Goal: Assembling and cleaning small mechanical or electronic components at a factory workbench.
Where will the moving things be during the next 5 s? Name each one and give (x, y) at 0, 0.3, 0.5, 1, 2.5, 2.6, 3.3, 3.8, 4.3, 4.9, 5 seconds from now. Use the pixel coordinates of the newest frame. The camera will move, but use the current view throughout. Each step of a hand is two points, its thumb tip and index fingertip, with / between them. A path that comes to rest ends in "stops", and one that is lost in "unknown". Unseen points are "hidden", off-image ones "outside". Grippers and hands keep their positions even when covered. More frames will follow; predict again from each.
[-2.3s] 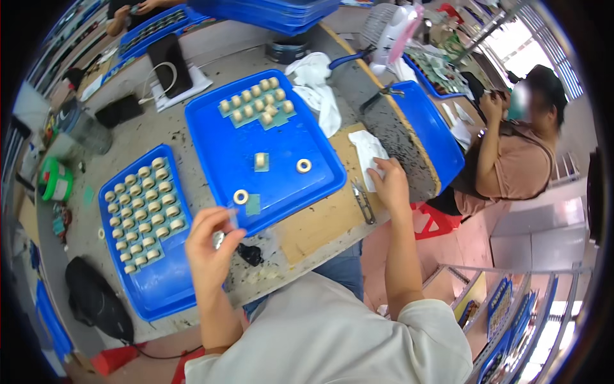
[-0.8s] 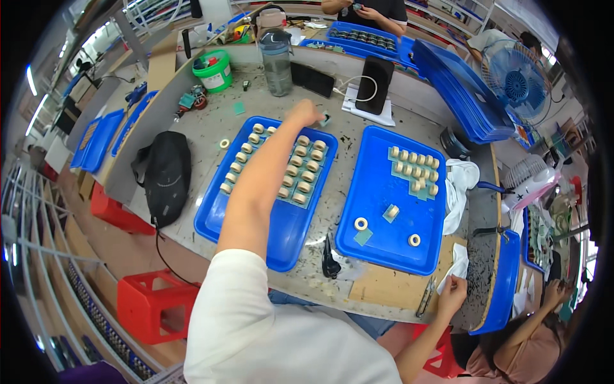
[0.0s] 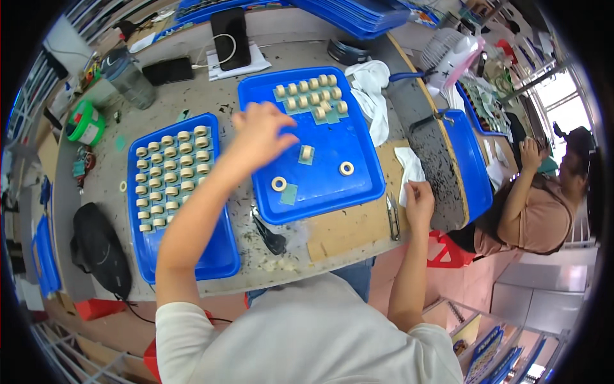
white wiping cloth: (411, 171) (406, 172) (408, 172) (406, 171) (383, 235) (378, 238) (352, 260) (403, 240) (382, 252) (374, 256) (379, 245)
cream ring core: (346, 169) (346, 169) (346, 169) (346, 169) (368, 212) (369, 214) (377, 240) (378, 243) (371, 236) (374, 259) (377, 264)
left hand: (289, 141)/(288, 127) (342, 181)/(339, 161) (344, 180)/(337, 161) (327, 169)/(325, 150) (339, 216)/(365, 205) (341, 221)/(364, 208) (364, 254)/(364, 224) (364, 249)/(370, 234) (348, 238)/(364, 227) (361, 269)/(370, 249) (363, 274)/(372, 254)
right hand: (409, 186)/(411, 184) (406, 188)/(408, 186) (406, 189)/(407, 187) (405, 189)/(406, 186) (393, 226)/(405, 221) (386, 233)/(400, 229) (365, 255)/(382, 249) (405, 236)/(430, 233) (383, 249)/(411, 243) (370, 258)/(396, 253) (382, 240)/(406, 240)

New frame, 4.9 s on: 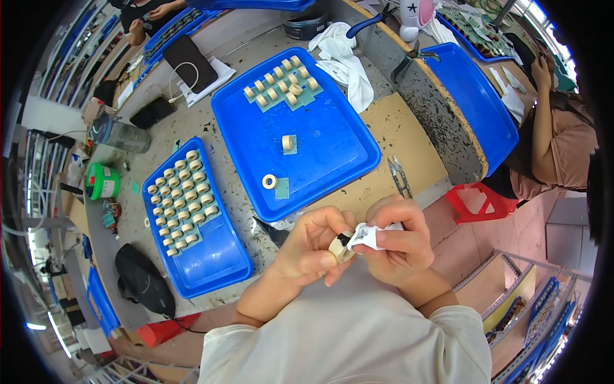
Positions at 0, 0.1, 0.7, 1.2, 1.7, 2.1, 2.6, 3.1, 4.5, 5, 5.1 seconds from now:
white wiping cloth: (367, 236) (369, 223) (390, 198) (360, 210) (361, 222) (386, 206) (419, 161) (414, 160) (379, 188) (367, 177) (370, 178)
cream ring core: (342, 248) (348, 251) (343, 236) (345, 232) (339, 229) (335, 213) (331, 198) (359, 193) (358, 184) (356, 187) (359, 192)
left hand: (329, 260)/(347, 233) (334, 265)/(352, 238) (345, 251)/(339, 217) (343, 251)/(341, 214) (338, 248)/(334, 212) (336, 232)/(328, 199) (335, 213)/(326, 187) (359, 207)/(351, 179) (361, 197)/(354, 175) (361, 200)/(352, 180) (363, 205)/(355, 184)
right hand: (350, 243)/(372, 236) (360, 221)/(384, 217) (385, 194)/(402, 181) (366, 212)/(374, 203) (360, 221)/(366, 213) (390, 191)/(391, 178) (444, 128)/(442, 115) (425, 162)/(427, 156) (389, 185)/(387, 178) (375, 200)/(374, 190) (375, 202)/(376, 190)

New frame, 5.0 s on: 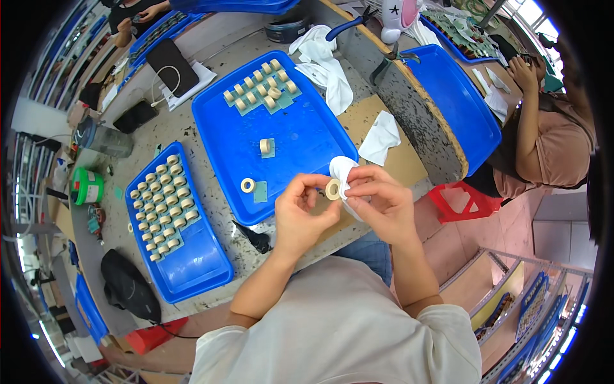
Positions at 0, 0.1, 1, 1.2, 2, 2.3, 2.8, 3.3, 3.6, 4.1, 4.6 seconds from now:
white wiping cloth: (344, 179) (347, 180) (351, 188) (353, 186) (362, 173) (354, 168) (408, 123) (382, 144) stops
cream ring core: (333, 189) (336, 194) (345, 223) (345, 227) (327, 214) (326, 209) (229, 162) (235, 172) stops
cream ring core: (130, 228) (130, 228) (130, 228) (130, 228) (130, 228) (130, 228) (130, 228) (134, 225) (136, 223) (130, 226) (127, 176)
left hand: (338, 202)/(328, 182) (340, 207)/(332, 186) (349, 233)/(339, 209) (348, 236)/(339, 212) (313, 221)/(336, 194) (320, 217)/(330, 184) (233, 170)/(223, 157) (127, 198)/(121, 193) (134, 226)/(128, 216) (135, 228)/(129, 223) (137, 183)/(130, 172)
right hand: (352, 201)/(350, 192) (352, 204)/(353, 192) (357, 208)/(374, 207) (361, 205)/(376, 209) (359, 210)/(369, 205) (348, 204)/(351, 196) (413, 134)/(416, 116) (377, 193)/(375, 186) (331, 237)/(327, 234) stops

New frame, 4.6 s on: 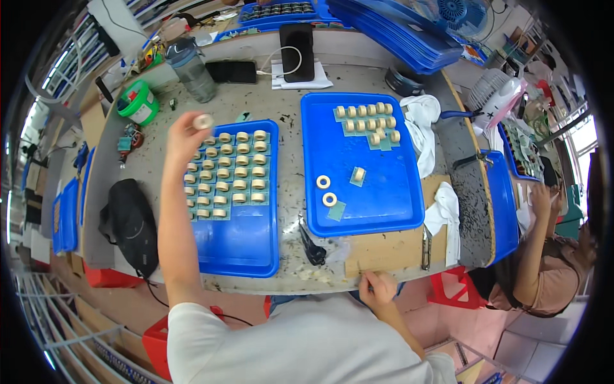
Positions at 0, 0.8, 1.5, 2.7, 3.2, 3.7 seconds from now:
cream ring core: (202, 122) (387, 152) stops
cream ring on green board: (358, 176) (358, 176) (358, 177) (404, 258) (393, 245) (392, 247)
black glue piping bag: (313, 249) (313, 249) (391, 280) (454, 258) (437, 290) (420, 296)
left hand: (207, 135)/(205, 121) (340, 186)/(353, 165) (350, 179)/(361, 164) (389, 272)/(395, 239) (383, 256)/(387, 232) (388, 264)/(381, 239)
right hand: (367, 274)/(368, 270) (342, 275)/(339, 264) (400, 294)/(402, 282) (472, 262)/(461, 240) (424, 303)/(454, 290) (399, 310)/(436, 298)

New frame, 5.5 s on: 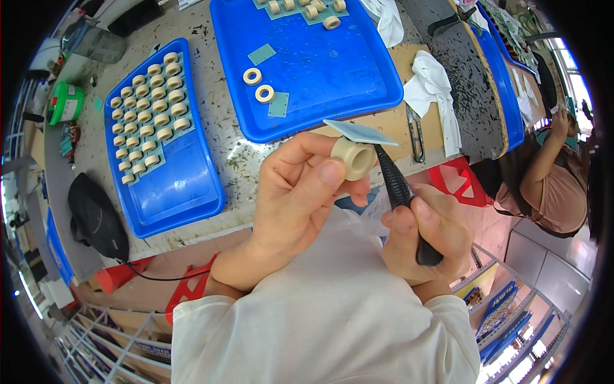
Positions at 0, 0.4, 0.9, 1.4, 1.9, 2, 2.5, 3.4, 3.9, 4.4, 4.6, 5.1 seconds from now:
cream ring on green board: (356, 151) (342, 132) (346, 121) (344, 117) (358, 140) (355, 143) (363, 147) (293, 114) (175, 184) (168, 167) (169, 166) (159, 155)
black glue piping bag: (403, 202) (428, 216) (413, 220) (415, 215) (396, 194) (393, 195) (399, 200) (443, 193) (405, 184) (459, 159) (459, 171) (462, 169)
left hand: (332, 159)/(349, 146) (315, 143)/(328, 121) (312, 134)/(326, 113) (333, 148)/(330, 103) (361, 174)/(330, 135) (361, 176)/(329, 136) (352, 174)/(340, 144) (297, 133)/(289, 116) (184, 187)/(174, 185) (187, 160)/(172, 160) (183, 160)/(170, 162) (179, 151)/(165, 151)
right hand: (376, 210)/(414, 196) (418, 238)/(449, 218) (390, 246)/(438, 226) (388, 252)/(440, 224) (369, 209)/(412, 196) (368, 209)/(408, 196) (373, 212)/(411, 202) (440, 211)/(451, 199) (413, 196)/(425, 180) (487, 172)/(465, 134) (485, 183)/(466, 147) (493, 192)/(471, 147)

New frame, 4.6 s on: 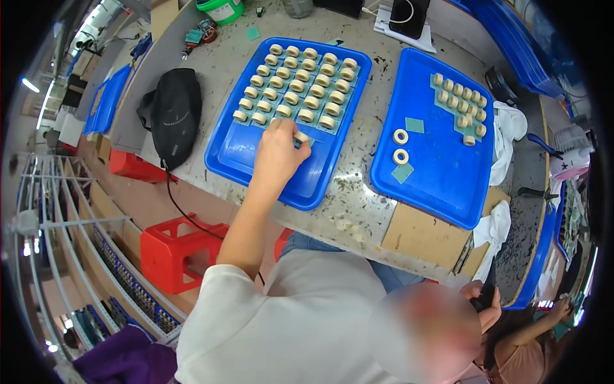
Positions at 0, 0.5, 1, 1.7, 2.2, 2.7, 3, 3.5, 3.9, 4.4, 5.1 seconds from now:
cream ring on green board: (302, 139) (302, 124) (307, 124) stops
black glue piping bag: (485, 296) (487, 296) (485, 288) (506, 188) (500, 185) (502, 184) (503, 186) (504, 259) (447, 296) (450, 273) (452, 273)
cream ring on green board: (462, 122) (462, 122) (462, 122) (464, 114) (451, 129) (457, 158) (440, 178) (443, 180) (442, 212) (445, 217) (450, 225)
cream ring core: (469, 119) (469, 119) (469, 119) (469, 119) (462, 146) stops
left hand: (304, 141)/(293, 133) (306, 131)/(296, 122) (307, 130)/(293, 114) (464, 124)/(465, 111) (447, 141)/(454, 131) (452, 170)/(456, 146) (426, 189)/(438, 168) (430, 193)/(432, 176) (427, 238)/(427, 197) unknown
right hand: (494, 312)/(498, 283) (495, 321)/(502, 285) (493, 306)/(494, 279) (514, 197)/(516, 181) (508, 189)/(509, 176) (513, 193)/(512, 172) (513, 195)/(512, 175) (501, 260)/(516, 256) (405, 301)/(460, 307) (414, 276)/(460, 280) (418, 277)/(458, 283)

